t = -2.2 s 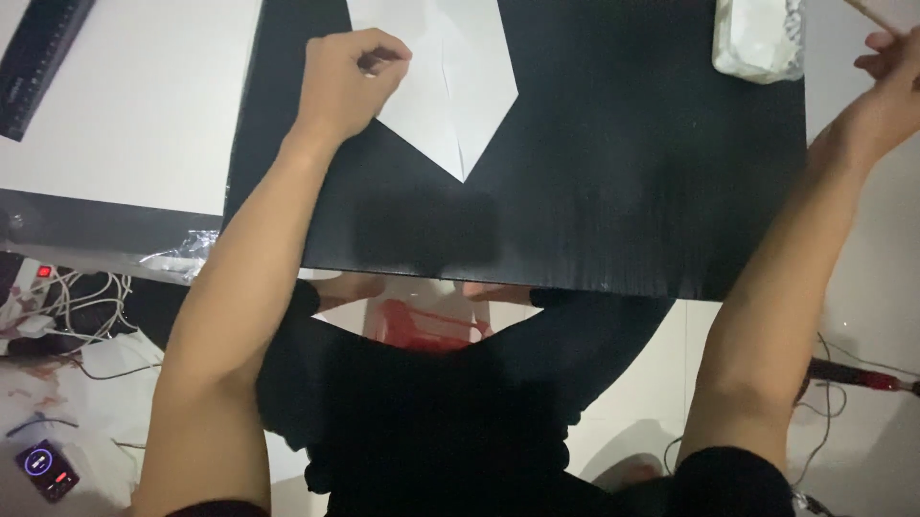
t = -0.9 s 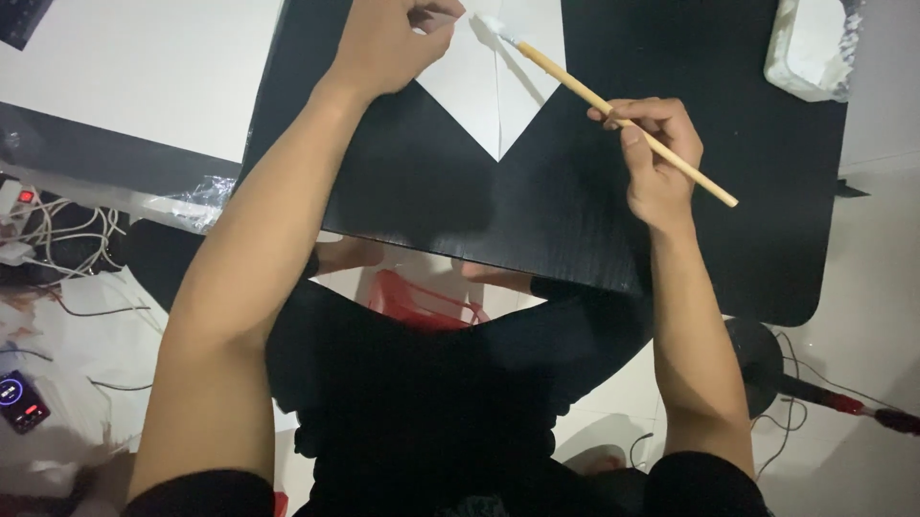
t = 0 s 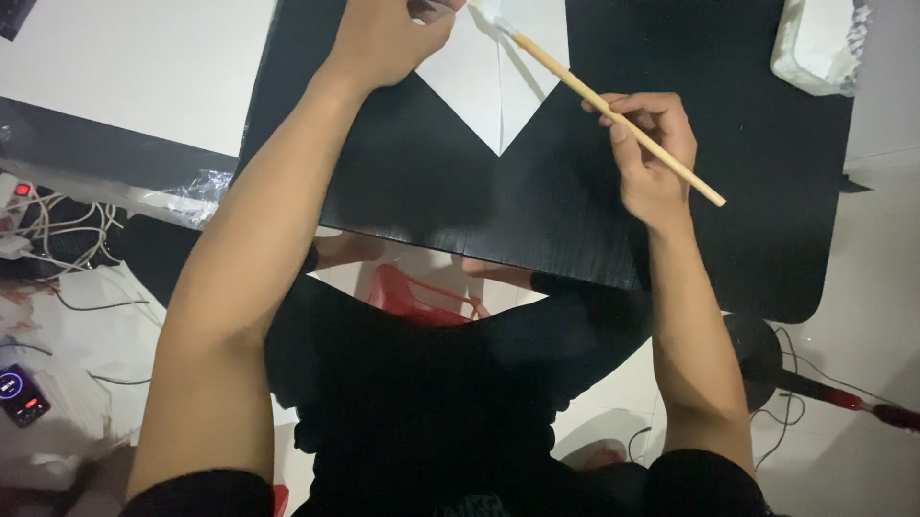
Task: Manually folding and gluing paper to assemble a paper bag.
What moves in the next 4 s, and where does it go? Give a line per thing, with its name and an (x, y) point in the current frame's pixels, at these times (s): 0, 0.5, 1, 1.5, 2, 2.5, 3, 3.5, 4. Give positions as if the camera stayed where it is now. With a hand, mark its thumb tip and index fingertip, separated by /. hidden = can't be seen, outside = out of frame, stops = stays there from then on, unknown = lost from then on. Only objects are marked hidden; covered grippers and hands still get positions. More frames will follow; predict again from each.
wooden-handled glue brush: (607, 111) (605, 105) (604, 103) (602, 105) (601, 107) (602, 110) (599, 111) (594, 120) (588, 121)
left hand: (451, 12)/(456, 2) (450, 15)/(457, 1) (448, 14)/(459, 3) (444, 14)/(455, 3) (446, 24)/(456, 2) (441, 19)/(456, 1) (429, 20)/(453, 3) (429, 23)/(455, 2) (439, 22)/(453, 5)
right hand: (615, 120)/(617, 107) (612, 129)/(613, 116) (612, 125)/(609, 120) (613, 127)/(612, 118) (606, 126)/(609, 117) (608, 131)/(610, 116) (606, 133)/(610, 117) (598, 134)/(601, 127) (593, 136)/(596, 126)

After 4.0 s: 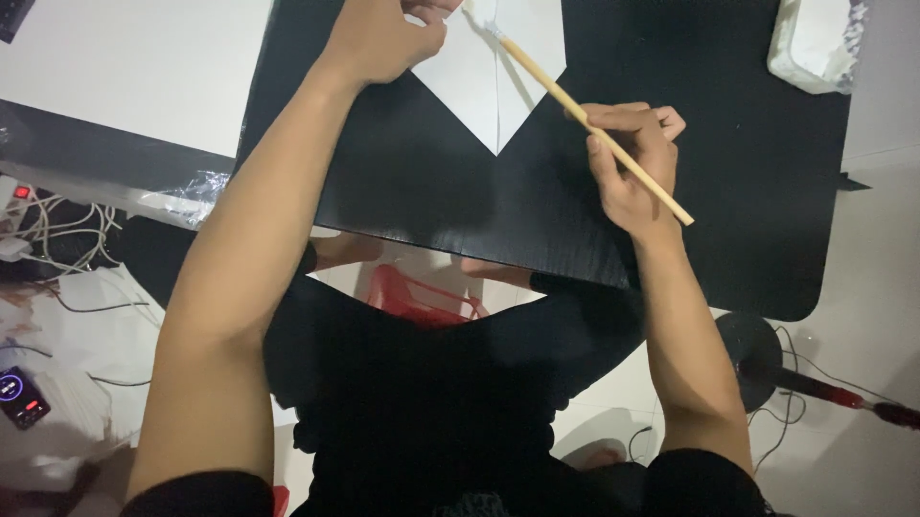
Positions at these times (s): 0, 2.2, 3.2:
wooden-handled glue brush: (585, 119) outside outside
white folded paper bag: (493, 49) (470, 22) (477, 27)
left hand: (436, 22)/(450, 5) (416, 13)/outside (411, 14)/outside
right hand: (590, 135)/(593, 124) outside outside

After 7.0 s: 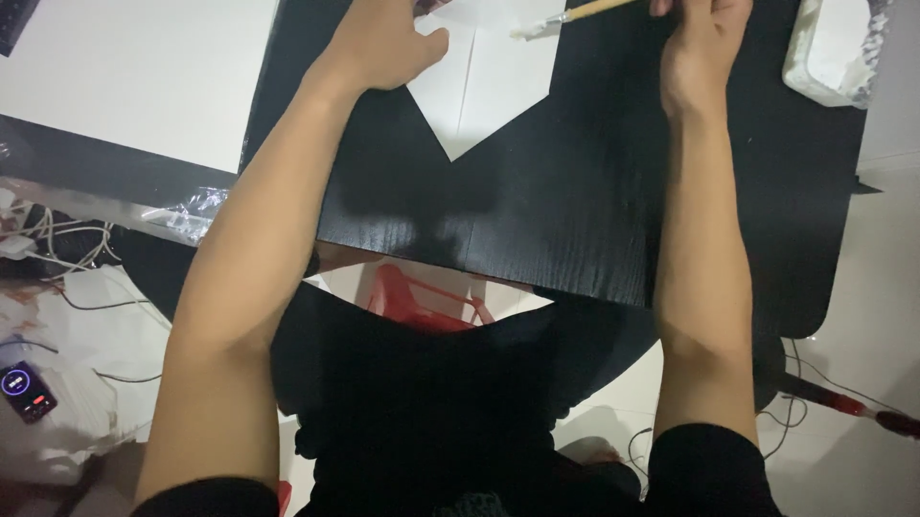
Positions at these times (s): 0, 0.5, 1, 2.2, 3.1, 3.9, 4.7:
wooden-handled glue brush: hidden hidden hidden (679, 84) (644, 105) (599, 126) (603, 123)
white folded paper bag: (474, 55) (474, 56) (488, 52) outside outside (494, 17) (495, 19)
left hand: (438, 34)/(435, 18) (438, 34)/(423, 27) (440, 37)/(460, 6) stops

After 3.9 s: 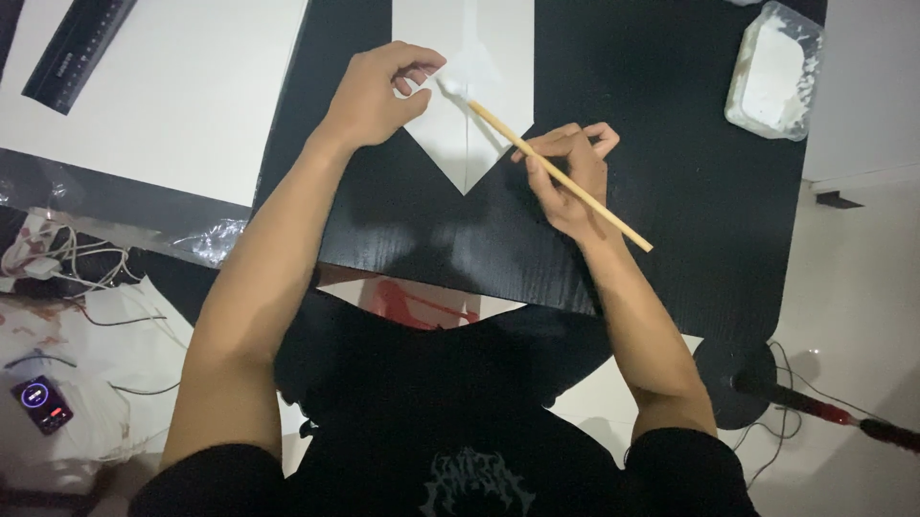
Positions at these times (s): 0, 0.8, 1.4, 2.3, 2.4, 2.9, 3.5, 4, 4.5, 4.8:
wooden-handled glue brush: (546, 165) (550, 163) (688, 35) (629, 38) (636, 31) (635, 38) (639, 21) (630, 97) (544, 162) (645, 135)
right hand: (532, 150)/(532, 150) (536, 148)/(534, 149) (677, 31)/(667, 32) (639, 27)/(630, 35) (641, 23)/(631, 32) (643, 32)/(633, 36) (641, 17)/(629, 21) (600, 86)/(592, 86) (517, 141)/(512, 154) (640, 121)/(619, 116)

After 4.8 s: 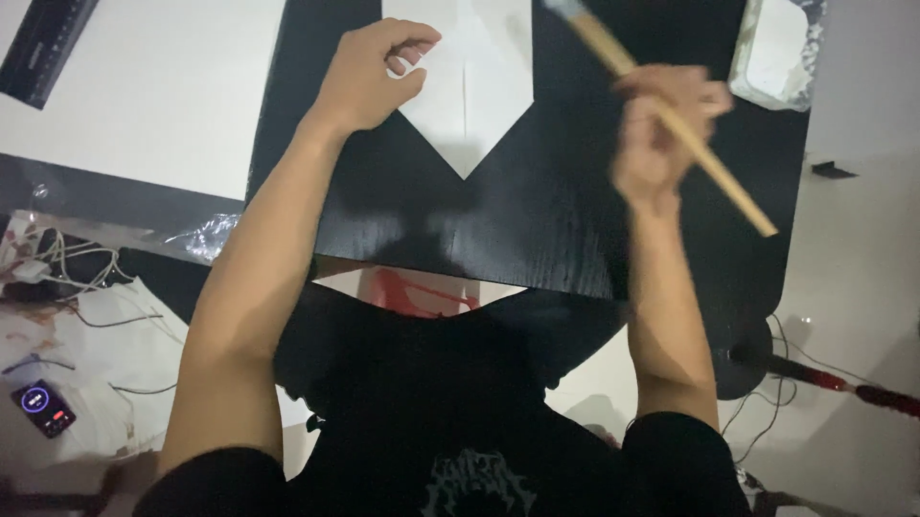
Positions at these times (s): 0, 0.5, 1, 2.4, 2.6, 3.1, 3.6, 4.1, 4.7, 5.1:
wooden-handled glue brush: (661, 109) (795, 87) (763, 91) stops
left hand: (423, 67)/(437, 41) (425, 70)/(441, 39) (424, 71)/(440, 41) (430, 70)/(444, 46) (431, 71)/(446, 57) (427, 76)/(447, 80) (435, 84)/(450, 86) (445, 94)/(454, 106) (443, 84)/(451, 89) (437, 79)/(448, 95)
right hand: (650, 95)/(627, 90) (786, 89)/(793, 72) (772, 136)/(793, 72) (499, 75)/(499, 54) (500, 78)/(499, 61) (502, 90)/(491, 75) (497, 104)/(477, 100) (483, 111)/(463, 118) (512, 95)/(492, 78) (496, 105)/(472, 100)

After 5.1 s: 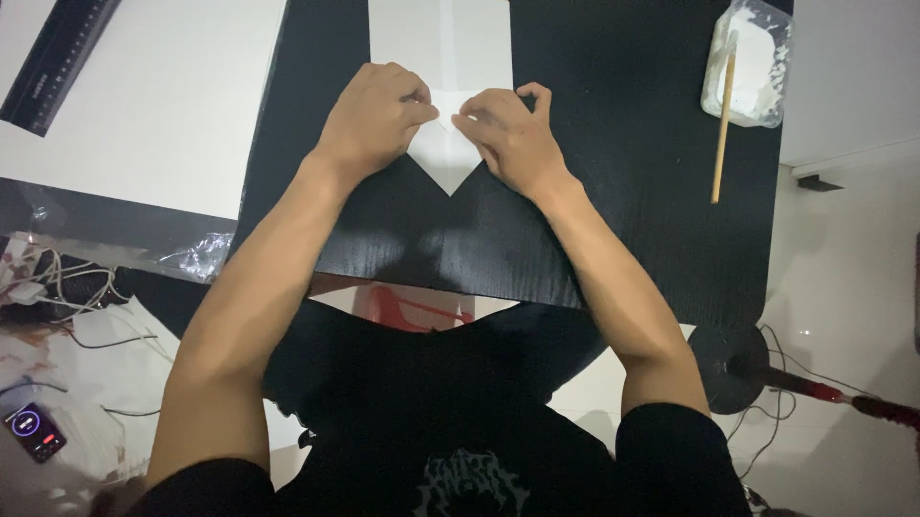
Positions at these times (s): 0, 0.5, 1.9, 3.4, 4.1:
left hand: (420, 103)/(431, 118) (421, 107)/(433, 119) (434, 127)/(448, 134) (442, 126)/(448, 128) (424, 106)/(443, 104)
right hand: (477, 126)/(454, 122) (477, 125)/(450, 130) (494, 118)/(471, 109) stops

